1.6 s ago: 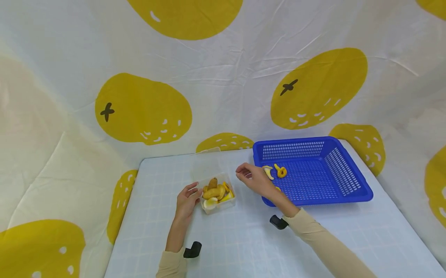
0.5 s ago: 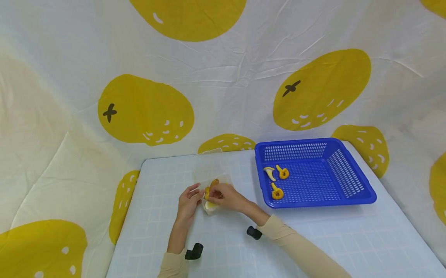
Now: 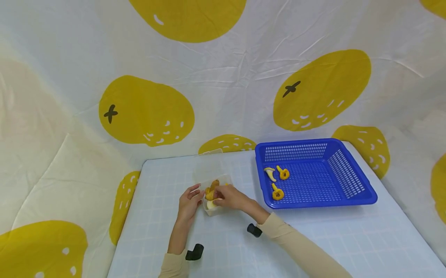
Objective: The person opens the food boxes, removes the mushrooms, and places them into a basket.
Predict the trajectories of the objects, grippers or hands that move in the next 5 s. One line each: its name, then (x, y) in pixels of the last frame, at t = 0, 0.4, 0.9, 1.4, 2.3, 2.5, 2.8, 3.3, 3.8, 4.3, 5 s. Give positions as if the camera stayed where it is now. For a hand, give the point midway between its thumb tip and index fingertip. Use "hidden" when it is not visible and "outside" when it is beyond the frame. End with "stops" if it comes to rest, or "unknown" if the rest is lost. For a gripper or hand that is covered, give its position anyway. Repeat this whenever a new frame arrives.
small yellow mushroom with pale cap: (212, 205) (215, 201) (220, 198) (234, 183) (267, 173) (274, 174) (282, 176) (286, 184) (285, 188) (290, 194) (291, 192)
right hand: (213, 202) (216, 201) (221, 198) (236, 184) (271, 176) (277, 176) (284, 178) (290, 186) (289, 193) (285, 189) (260, 178)

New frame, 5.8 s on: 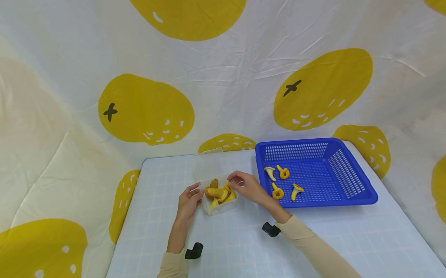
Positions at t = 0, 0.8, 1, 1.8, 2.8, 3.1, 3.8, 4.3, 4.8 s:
large brown mushroom: (218, 193) (212, 192) (212, 192) (209, 191) (215, 187) (225, 184) (254, 174) (278, 171) (293, 175)
right hand: (227, 184) (210, 195) (210, 196) (213, 190) (215, 185) (225, 177) (259, 166) (284, 164) (299, 167)

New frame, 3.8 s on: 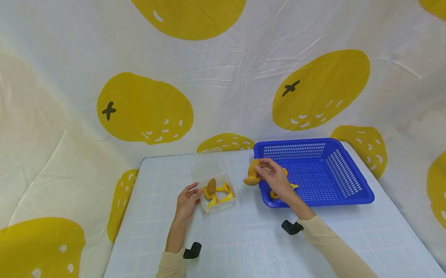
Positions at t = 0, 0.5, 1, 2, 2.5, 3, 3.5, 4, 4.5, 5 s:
large brown mushroom: (253, 173) (276, 170) (291, 174) (305, 189) (307, 190) stops
right hand: (257, 166) (282, 163) (298, 166) (307, 182) (310, 183) (300, 169) (277, 168) (255, 169) (233, 174) (217, 179)

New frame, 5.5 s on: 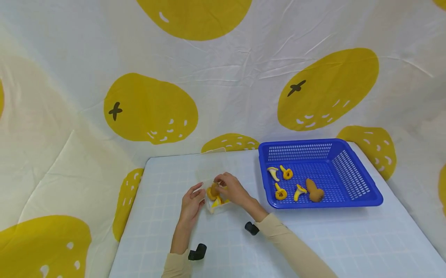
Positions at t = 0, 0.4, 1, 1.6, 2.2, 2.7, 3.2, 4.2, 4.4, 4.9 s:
large brown mushroom: (213, 191) (216, 190) (228, 179) (254, 163) (277, 156) (288, 161) (299, 167) (299, 173) stops
right hand: (213, 187) (212, 184) (232, 169) (259, 154) (283, 147) (292, 150) (300, 157) (292, 160) (287, 159) (274, 158)

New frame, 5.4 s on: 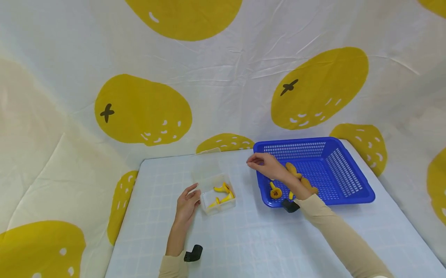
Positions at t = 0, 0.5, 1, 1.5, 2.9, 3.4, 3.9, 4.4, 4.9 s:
small yellow mushroom: (215, 202) (215, 202) (215, 202) (212, 204) (213, 190) (222, 183) (242, 172) (262, 170) (277, 175)
right hand: (248, 165) (227, 176) (211, 194) (207, 202) (209, 190) (219, 182) (240, 170) (262, 167) (277, 172)

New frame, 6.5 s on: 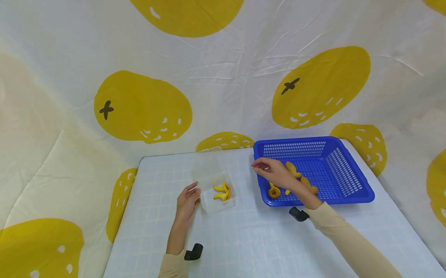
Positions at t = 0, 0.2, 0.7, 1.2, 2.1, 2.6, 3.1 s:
right hand: (253, 170) (245, 170) (226, 179) (215, 194) (217, 197) (216, 198) (213, 189)

